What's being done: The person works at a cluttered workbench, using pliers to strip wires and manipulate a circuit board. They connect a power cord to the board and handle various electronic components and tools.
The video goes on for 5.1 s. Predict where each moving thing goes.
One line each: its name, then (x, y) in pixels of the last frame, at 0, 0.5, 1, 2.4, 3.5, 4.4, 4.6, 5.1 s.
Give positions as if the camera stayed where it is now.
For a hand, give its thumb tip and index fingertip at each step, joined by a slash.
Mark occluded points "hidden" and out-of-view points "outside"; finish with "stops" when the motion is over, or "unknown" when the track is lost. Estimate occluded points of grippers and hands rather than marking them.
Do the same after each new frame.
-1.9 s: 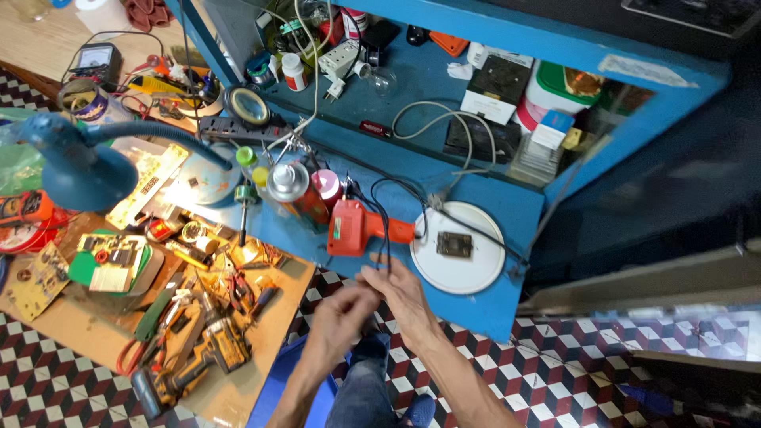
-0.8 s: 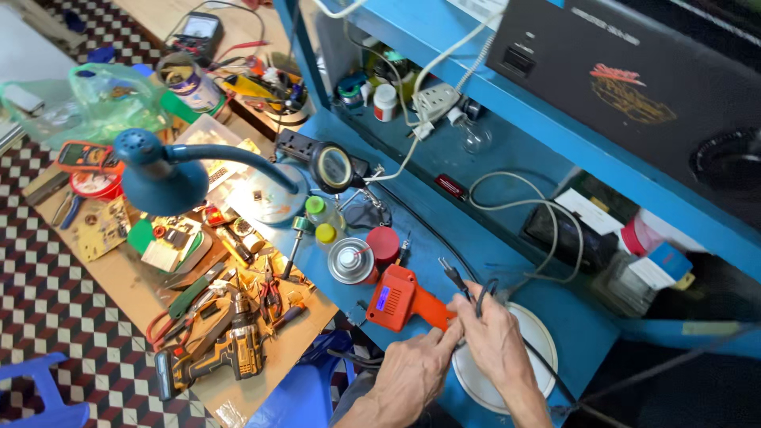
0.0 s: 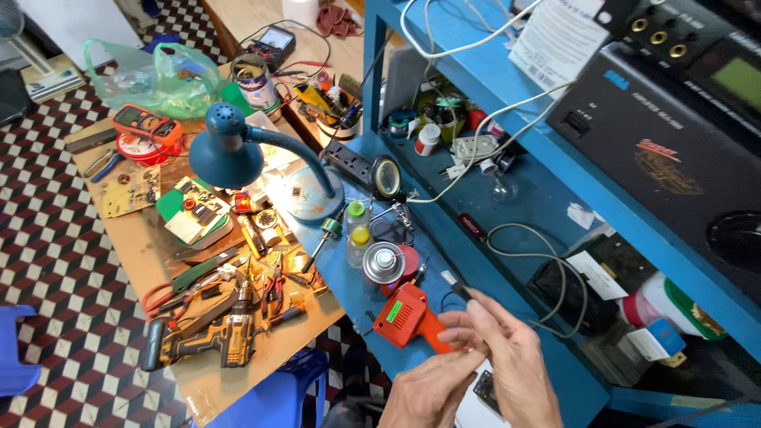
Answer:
black soldering gun cord with plug: (457, 284) (459, 167) (417, 183) (410, 198) (466, 290) stops
left hand: (468, 376)/(475, 351) (426, 380)/(434, 358) (396, 350)/(408, 345) (321, 265)/(331, 262) (351, 340)/(363, 346) (368, 426)/(368, 409) outside/(363, 420) outside
right hand: (487, 304)/(471, 292) (458, 165)/(460, 159) (412, 178)/(419, 178) (401, 192)/(400, 189) (620, 360)/(597, 348) (517, 395)/(543, 373) (516, 406)/(539, 386) outside

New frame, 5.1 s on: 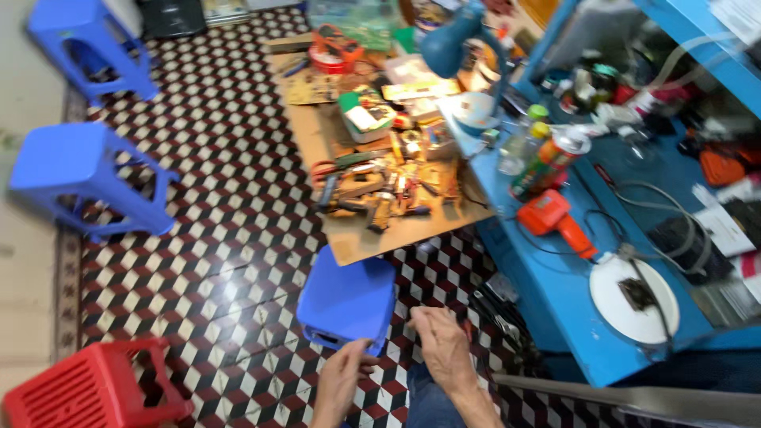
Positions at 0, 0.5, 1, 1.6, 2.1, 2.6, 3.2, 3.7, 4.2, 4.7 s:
grey power cord with plug: (680, 226) (680, 226) (597, 208) (587, 205) (392, 144) outside (1, 73) outside outside outside
left hand: (358, 344)/(371, 344) (270, 408)/(281, 401) (374, 362)/(378, 361) (386, 342)/(390, 340) (304, 340)/(314, 336) (143, 284)/(174, 276) (150, 151)/(170, 152) (173, 83)/(185, 92) (210, 61)/(213, 68) (246, 58)/(245, 67)
right hand: (421, 317)/(415, 320) (355, 343)/(364, 315) (580, 248)/(581, 232) (603, 229)/(603, 222) (446, 194)/(449, 174) (166, 298)/(162, 296) (177, 156)/(180, 156) (185, 94)/(185, 96) (212, 75)/(217, 79) (264, 58)/(263, 60)

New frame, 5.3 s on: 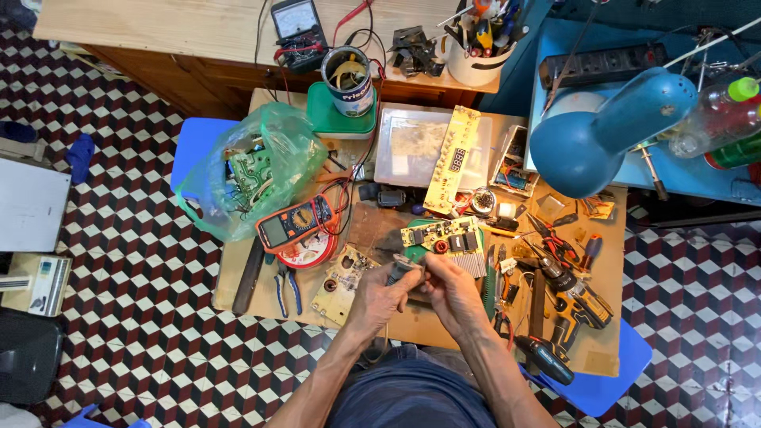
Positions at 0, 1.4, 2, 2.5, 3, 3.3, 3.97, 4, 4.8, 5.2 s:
grey power cord with plug: (398, 272) (427, 269) (379, 257) (384, 256) (384, 254) (382, 254) (368, 263) (370, 262) (370, 231) (371, 226)
green utility knife: (489, 287) (489, 287) (489, 287) (489, 287) (499, 281) (548, 283) (533, 298) stops
left hand: (416, 274)/(421, 278) (447, 274)/(450, 282) (401, 261)/(406, 261) (407, 260)/(412, 262) (405, 256)/(407, 255) (403, 257)/(403, 258) (386, 265)/(385, 265) (387, 264)/(386, 266) (384, 221)/(389, 219) (386, 221)/(392, 217)
right hand: (439, 259)/(430, 259) (461, 273)/(454, 273) (553, 318)/(539, 322) (488, 329)/(495, 329) (490, 301)/(501, 295) (540, 306)/(547, 302) (517, 266)/(523, 265) (518, 262)/(525, 259) (465, 76)/(479, 63) (457, 78)/(474, 67)

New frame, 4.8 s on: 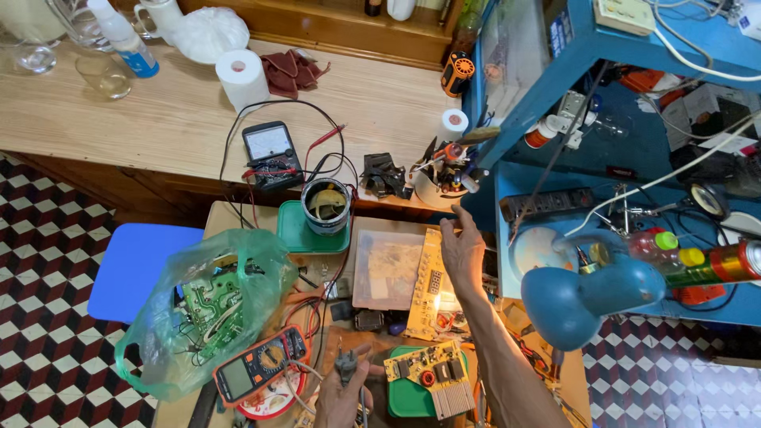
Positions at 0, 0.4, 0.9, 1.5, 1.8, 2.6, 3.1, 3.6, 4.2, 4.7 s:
grey power cord with plug: (346, 369) (345, 359) (352, 364) outside outside (371, 414) (367, 421) (351, 418) (343, 423) (336, 416)
left hand: (362, 358)/(364, 349) (362, 354)/(366, 344) (374, 360)/(383, 366) outside/(385, 424) outside (391, 413)/(392, 407) (392, 423)/(393, 411) (376, 419)/(379, 408) (367, 415)/(368, 404) (361, 405)/(362, 395)
right hand: (443, 220)/(453, 206) (429, 211)/(442, 199) (497, 369)/(484, 374) (478, 419)/(485, 412) outside outside outside outside outside outside

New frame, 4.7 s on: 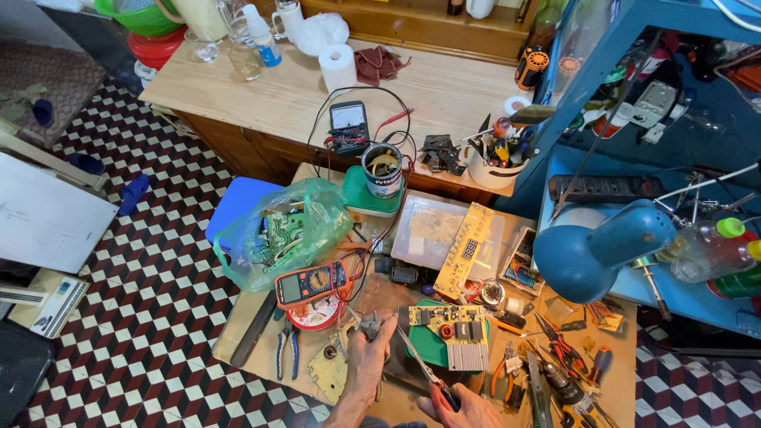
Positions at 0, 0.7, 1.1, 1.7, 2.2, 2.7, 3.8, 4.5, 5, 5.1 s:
grey power cord with plug: (370, 326) (390, 330) (391, 317) (389, 317) (395, 314) (402, 311) (402, 316) (409, 317) (451, 387) (459, 396)
red-handled scissors: (434, 380) (430, 318) (443, 349) (446, 353) (453, 351) (455, 349) (455, 355) (459, 360) (500, 411) (507, 417)
left hand: (392, 321)/(395, 319) (409, 335)/(412, 334) (410, 317)/(415, 319) (409, 319)/(411, 320) (416, 317)/(418, 315) (421, 316)/(424, 311) (420, 318)/(422, 314) (428, 322)/(431, 320) (483, 348)/(484, 354) (489, 352)/(493, 360)
right hand: (429, 401)/(452, 411) (413, 340)/(426, 328) (434, 365)/(455, 362) (441, 372)/(456, 356) (439, 374)/(458, 361) (440, 374)/(457, 362) (440, 376)/(462, 370) (445, 380)/(466, 378) outside/(476, 426) outside/(480, 421)

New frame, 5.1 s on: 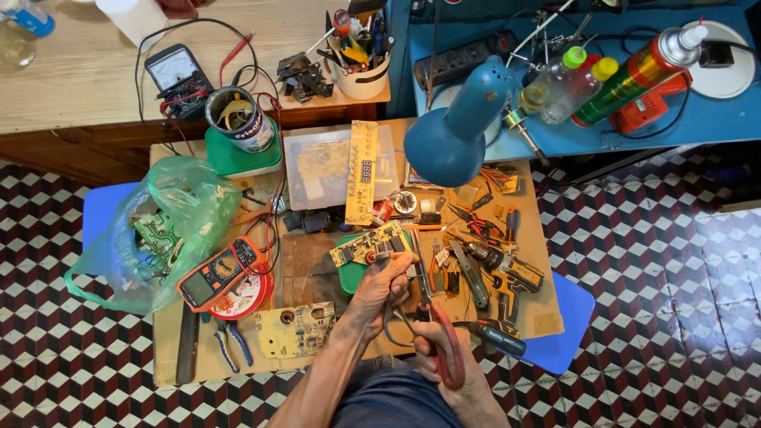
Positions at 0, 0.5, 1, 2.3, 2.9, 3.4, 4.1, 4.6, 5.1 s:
grey power cord with plug: (392, 307) (406, 325) (420, 331) (402, 309) (395, 308) (396, 311) (401, 310) (400, 311) (403, 305)
red-handled scissors: (433, 308) (434, 318) (500, 309) (459, 297) (431, 303) (430, 303) (438, 296) (431, 299) (437, 291)
left hand: (406, 256)/(413, 261) (412, 272)/(420, 276) (421, 283)/(427, 285) (396, 264)/(397, 261) (388, 260)/(391, 257) (386, 261)/(390, 258) (394, 262)/(398, 260) (391, 258)/(396, 259) (399, 250)/(404, 250)
right hand: (426, 328)/(421, 316) (435, 335)/(425, 317) (479, 314)/(485, 313) (440, 305)/(449, 310) (421, 321)/(440, 312) (417, 318)/(432, 315) (432, 305)/(430, 319) (419, 318)/(438, 311) (423, 311)/(442, 302)

